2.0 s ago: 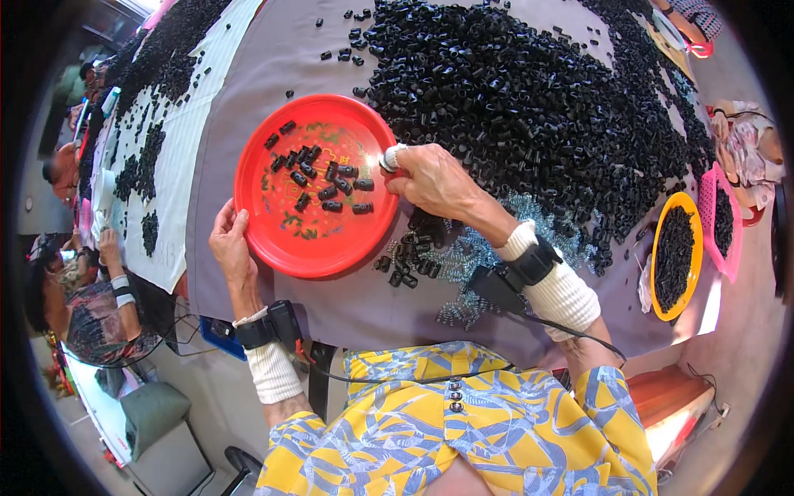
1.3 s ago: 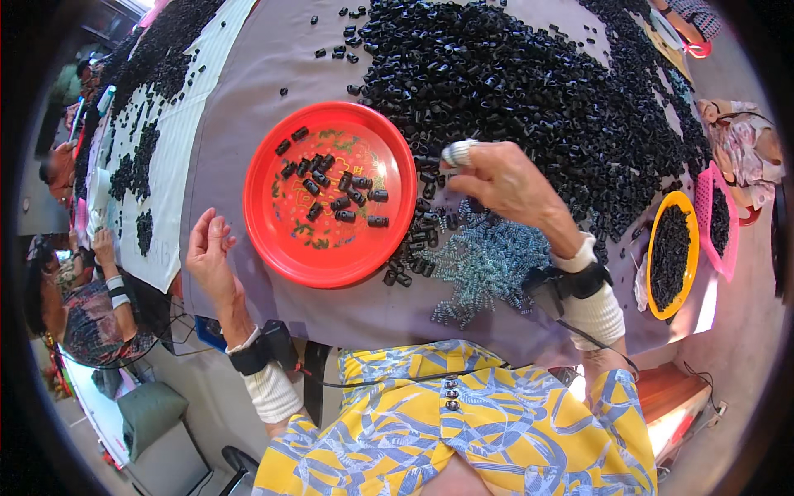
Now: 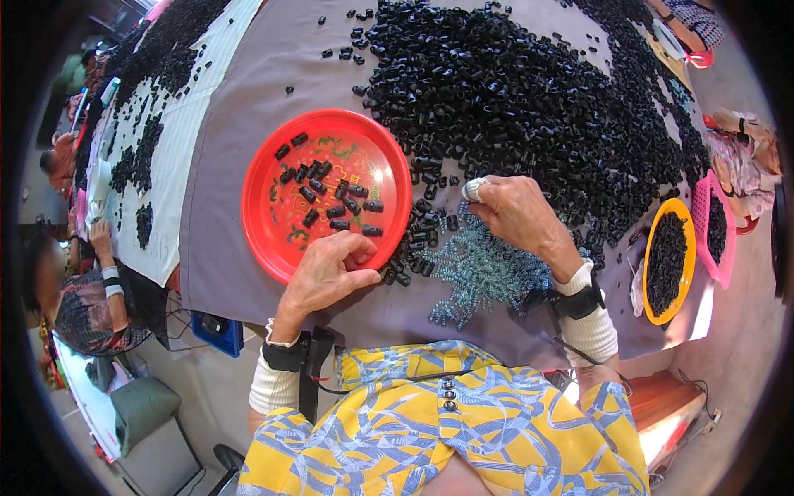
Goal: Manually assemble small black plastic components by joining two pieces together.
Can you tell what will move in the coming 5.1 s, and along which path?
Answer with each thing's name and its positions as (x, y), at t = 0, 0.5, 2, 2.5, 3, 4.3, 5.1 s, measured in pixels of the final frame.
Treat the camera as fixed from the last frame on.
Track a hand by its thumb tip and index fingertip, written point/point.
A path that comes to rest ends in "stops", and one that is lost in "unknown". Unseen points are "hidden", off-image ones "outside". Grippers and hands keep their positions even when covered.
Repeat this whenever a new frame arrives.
small black plastic shell: hidden hidden (416, 168) (409, 177) (445, 189) (416, 179) (444, 191)
left hand: (373, 276)/(366, 252) (368, 257)/(361, 238) (412, 175)/(417, 166) (404, 186)/(408, 174) (443, 195)/(442, 187) (418, 187)/(420, 176) (446, 199)/(447, 187)
right hand: (475, 204)/(480, 201) (455, 228)/(459, 221) (453, 176)/(460, 170) (461, 208)/(462, 203) (472, 207)/(482, 202) (468, 212)/(469, 208) (452, 215)/(468, 206)

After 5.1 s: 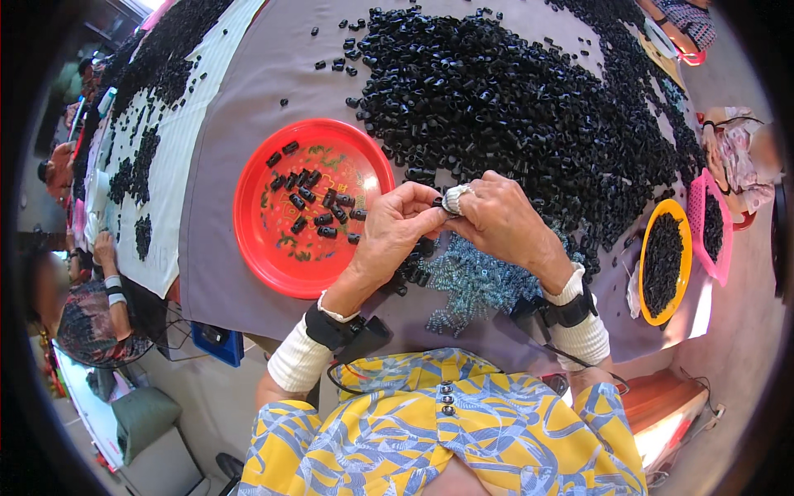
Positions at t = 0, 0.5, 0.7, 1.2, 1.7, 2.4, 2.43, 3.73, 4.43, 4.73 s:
small black plastic shell: (438, 202) (426, 195) (426, 194) (438, 197) (437, 198) (409, 183) (409, 183) (434, 187) stops
left hand: (440, 210)/(441, 198) (433, 205)/(433, 190) (430, 203)/(431, 186) (438, 207)/(440, 190) (437, 208)/(439, 190) (408, 192)/(411, 178) (409, 192)/(412, 179) (434, 197)/(438, 174) stops
right hand: (446, 225)/(462, 216) (451, 215)/(461, 205) (450, 211)/(454, 202) (450, 201)/(458, 188) (454, 198)/(461, 189) (449, 199)/(453, 194) (450, 199)/(455, 195) (457, 187)/(465, 175) (452, 199)/(460, 184) (454, 198)/(462, 185)

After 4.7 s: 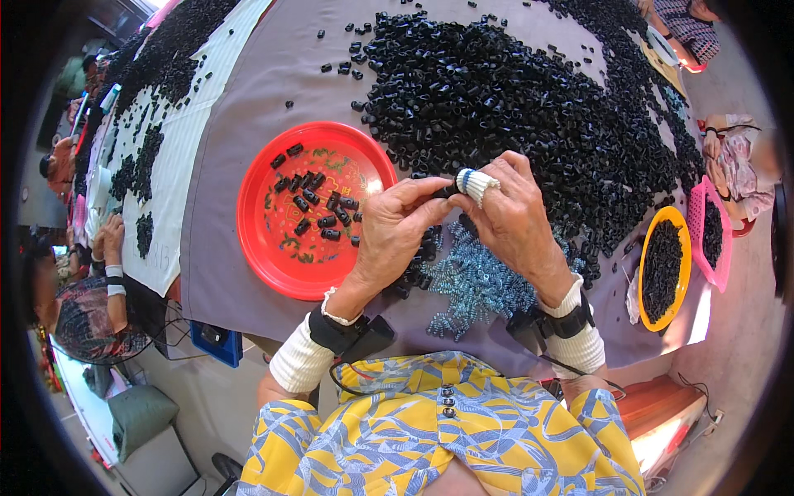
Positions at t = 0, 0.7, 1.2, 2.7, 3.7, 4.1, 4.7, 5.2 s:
left hand: (442, 204)/(447, 183) (441, 202)/(447, 182) (441, 204)/(448, 186) (439, 196)/(447, 180) (432, 198)/(441, 183) (434, 195)/(443, 180) (436, 181)/(457, 190) (446, 193)/(463, 203)

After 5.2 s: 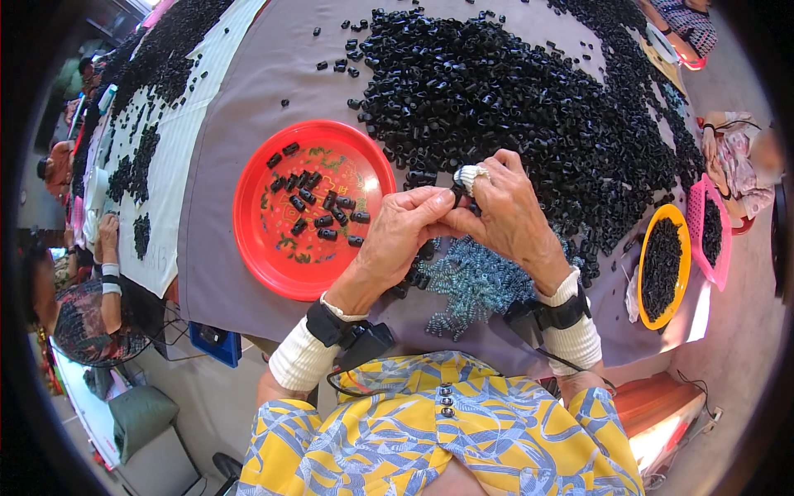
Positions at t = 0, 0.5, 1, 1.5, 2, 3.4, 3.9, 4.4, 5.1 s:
small black plastic shell: (457, 193) (463, 195) (465, 193) (468, 202) (470, 205) hidden hidden hidden hidden
left hand: (443, 192)/(461, 202) (447, 196)/(461, 204) (456, 203)/(467, 203) (460, 208)/(469, 214) (452, 194)/(464, 206) (408, 184)/(416, 182) (405, 171)/(424, 177) (410, 186)/(421, 180) (425, 206)/(429, 192)
right hand: (447, 211)/(471, 201) (446, 209)/(475, 194) (450, 210)/(475, 192) (449, 217)/(478, 203) (451, 217)/(478, 205) (441, 201)/(452, 197) (449, 233)/(458, 230) (460, 220)/(465, 217) (454, 221)/(461, 214)

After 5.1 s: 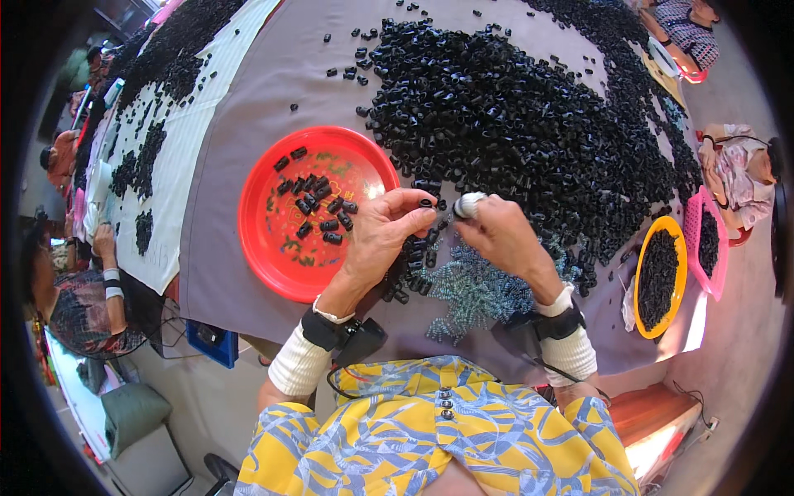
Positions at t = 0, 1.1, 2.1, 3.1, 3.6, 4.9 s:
small black plastic shell: (426, 203) (440, 204) (416, 194) (438, 203) (441, 199) (452, 201)
left hand: (430, 212)/(435, 199) (437, 213)/(440, 195) (418, 201)/(422, 188) (442, 209)/(448, 200) (445, 207)/(449, 192) (451, 212)/(453, 193)
right hand: (458, 228)/(464, 222) (452, 197)/(458, 185) (455, 227)/(454, 220) (455, 222)/(463, 203) (464, 214)/(472, 202) (468, 209)/(473, 196)

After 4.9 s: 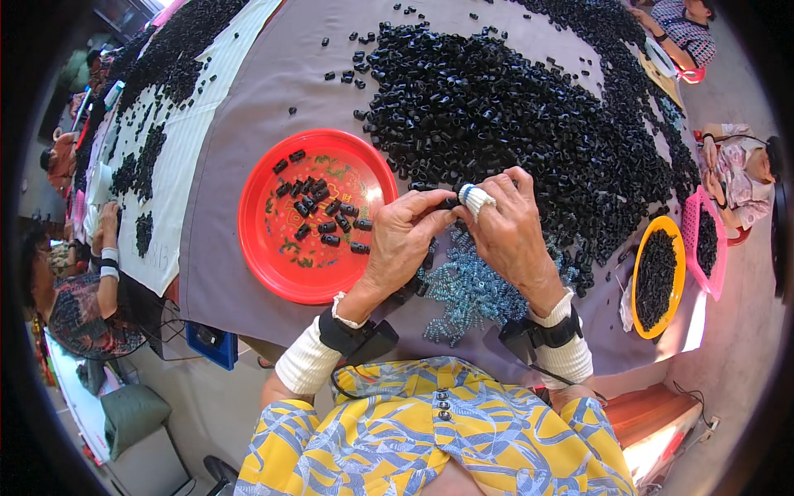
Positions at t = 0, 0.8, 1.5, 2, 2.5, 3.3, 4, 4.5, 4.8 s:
small black plastic shell: (448, 203) (450, 210) (452, 205) (459, 209) (466, 211) (471, 219) hidden hidden hidden
left hand: (446, 214)/(449, 195) (442, 220)/(451, 201) (448, 216)/(452, 201) (445, 203)/(458, 205) (447, 205)/(460, 211) (459, 216)/(470, 228) (279, 200)/(311, 206) (360, 190)/(374, 197) (400, 198)/(408, 190)
right hand: (464, 211)/(469, 198) (468, 222)/(471, 217) (468, 213)/(473, 207) (453, 220)/(470, 202) (451, 223)/(473, 206) (458, 231)/(478, 220) (456, 213)/(466, 204) (430, 211)/(434, 203) (442, 211)/(450, 199)

